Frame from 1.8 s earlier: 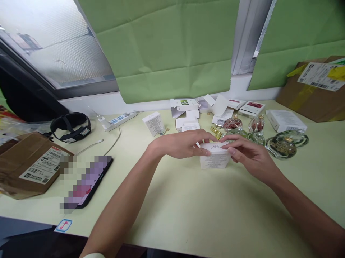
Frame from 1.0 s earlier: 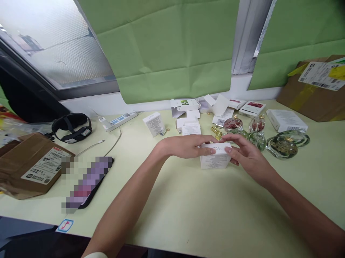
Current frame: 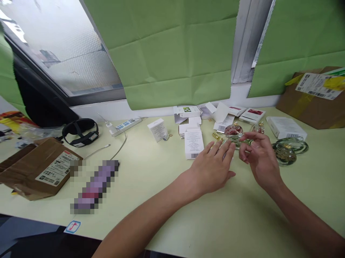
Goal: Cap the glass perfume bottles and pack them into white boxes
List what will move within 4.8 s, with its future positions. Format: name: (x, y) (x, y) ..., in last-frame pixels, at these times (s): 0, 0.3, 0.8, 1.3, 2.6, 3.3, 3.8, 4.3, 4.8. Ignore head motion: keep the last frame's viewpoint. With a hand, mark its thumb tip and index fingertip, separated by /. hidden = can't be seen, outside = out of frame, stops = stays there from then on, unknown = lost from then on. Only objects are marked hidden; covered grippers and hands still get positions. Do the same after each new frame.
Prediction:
white perfume box with printed text: (221, 164) (223, 165) (180, 147) (157, 139) stops
white box with yellow flower picture: (194, 143) (194, 143) (194, 143) (194, 143) (203, 151) (208, 151) (200, 144) stops
left hand: (236, 172)/(235, 146) (225, 163)/(227, 155) (183, 141)/(187, 132) (157, 134)/(159, 127) (195, 148)/(204, 145) (212, 171)/(205, 143) (204, 155)/(200, 142) (208, 161)/(200, 142) (208, 162)/(200, 142)
right hand: (251, 142)/(246, 135) (256, 139)/(252, 134) (253, 139)/(249, 134) (250, 141)/(246, 135) (213, 147)/(206, 147) (220, 145)/(214, 140) (215, 162)/(209, 147) (216, 158)/(211, 148) (216, 158)/(212, 149)

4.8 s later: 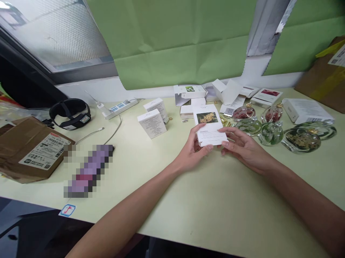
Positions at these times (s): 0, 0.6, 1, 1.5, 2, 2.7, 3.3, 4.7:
left hand: (214, 147)/(206, 124) (212, 146)/(206, 124) (212, 146)/(207, 125) (210, 143)/(210, 128) (209, 144)/(210, 132) (211, 146)/(212, 134) (211, 144)/(208, 125) (208, 141)/(211, 128)
right hand: (224, 143)/(219, 133) (223, 144)/(220, 134) (224, 142)/(220, 134) (226, 141)/(224, 135) (226, 141)/(224, 136) (226, 143)/(227, 137) (227, 145)/(226, 138) (229, 134)/(227, 118)

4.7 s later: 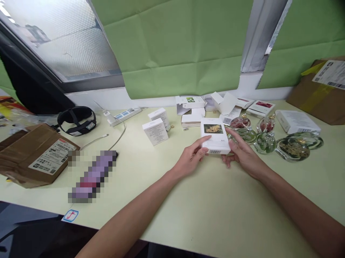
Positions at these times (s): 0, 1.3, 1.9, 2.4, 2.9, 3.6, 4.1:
white box with yellow flower picture: (215, 135) (176, 140) (176, 140) (176, 140) (176, 140) (175, 137) (184, 138)
oval glass perfume bottle with yellow flowers: (293, 149) (293, 149) (295, 150) (242, 159) (211, 157) stops
left hand: (207, 149)/(210, 137) (209, 155)/(213, 150) (209, 158)/(213, 155) (220, 164)/(219, 147) (219, 165)/(213, 145) (187, 140)/(188, 130) (192, 145)/(191, 132)

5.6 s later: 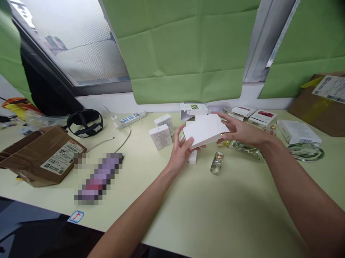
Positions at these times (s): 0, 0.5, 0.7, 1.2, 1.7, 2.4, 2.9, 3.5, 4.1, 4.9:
white box with yellow flower picture: (192, 156) (192, 156) (192, 156) (192, 156) (197, 136) (201, 143) (203, 146) stops
plain white cardboard box liner: (205, 130) (209, 126) (211, 126) (208, 120) (228, 105) (209, 115) (210, 114) (214, 117) (206, 123) (204, 123)
left hand: (194, 138)/(184, 125) (202, 143)/(192, 125) (203, 146)/(196, 126) (184, 130)/(190, 128) (192, 141)/(186, 127) (196, 143)/(184, 123) (199, 150)/(198, 135) (198, 145)/(193, 132) stops
right hand: (220, 137)/(210, 114) (218, 139)/(212, 110) (216, 135)/(209, 109) (214, 124)/(211, 121) (235, 106)/(228, 105) (213, 119)/(210, 108) (213, 120)/(210, 105) (219, 120)/(213, 109) (211, 128)/(209, 118) (210, 126)/(206, 116)

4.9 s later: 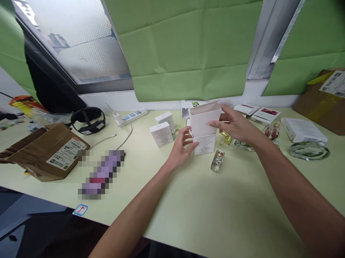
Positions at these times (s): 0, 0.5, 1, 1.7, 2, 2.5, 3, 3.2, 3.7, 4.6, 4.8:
white box with yellow flower picture: (204, 144) (205, 145) (206, 146) (207, 147) (206, 148) (206, 147) (205, 149) (204, 150) (203, 150) (195, 148) (192, 149)
plain white cardboard box liner: (205, 120) (206, 125) (209, 129) (210, 131) (207, 134) (206, 134) (205, 134) (204, 135) (203, 137) hidden hidden
left hand: (199, 143)/(193, 129) (200, 143)/(194, 128) (198, 141)/(197, 130) (199, 141)/(199, 128) (199, 142)/(199, 129) (200, 142)/(199, 129) (197, 139)/(198, 128) (196, 139)/(198, 129) (195, 140)/(197, 129) (188, 134)/(190, 130) (184, 137)/(187, 134)
right hand: (211, 123)/(207, 113) (211, 130)/(208, 121) (218, 117)/(213, 119) (215, 119)/(215, 124) (210, 129)/(211, 132) (211, 133)/(211, 136) (209, 131)/(210, 136) (208, 133)/(209, 137) (206, 136)/(209, 139) (229, 113)/(228, 111) (226, 134)/(222, 130)

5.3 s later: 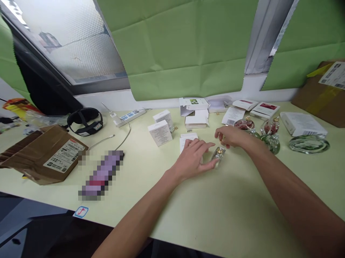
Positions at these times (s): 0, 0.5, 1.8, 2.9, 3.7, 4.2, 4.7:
small gold spray nozzle: (220, 139) (231, 127) (223, 140) (218, 145) (219, 144) stops
left hand: (218, 161)/(216, 148) (219, 169)/(221, 135) (219, 159)/(216, 139) (226, 163)/(218, 143) (216, 157)/(219, 140) (213, 154)/(223, 140) (214, 154)/(222, 142)
right hand: (224, 144)/(217, 140) (236, 130)/(229, 125) (224, 141)/(222, 141) (219, 148)/(222, 147) (224, 161)/(221, 137) (226, 157)/(218, 144) (226, 157)/(218, 146)

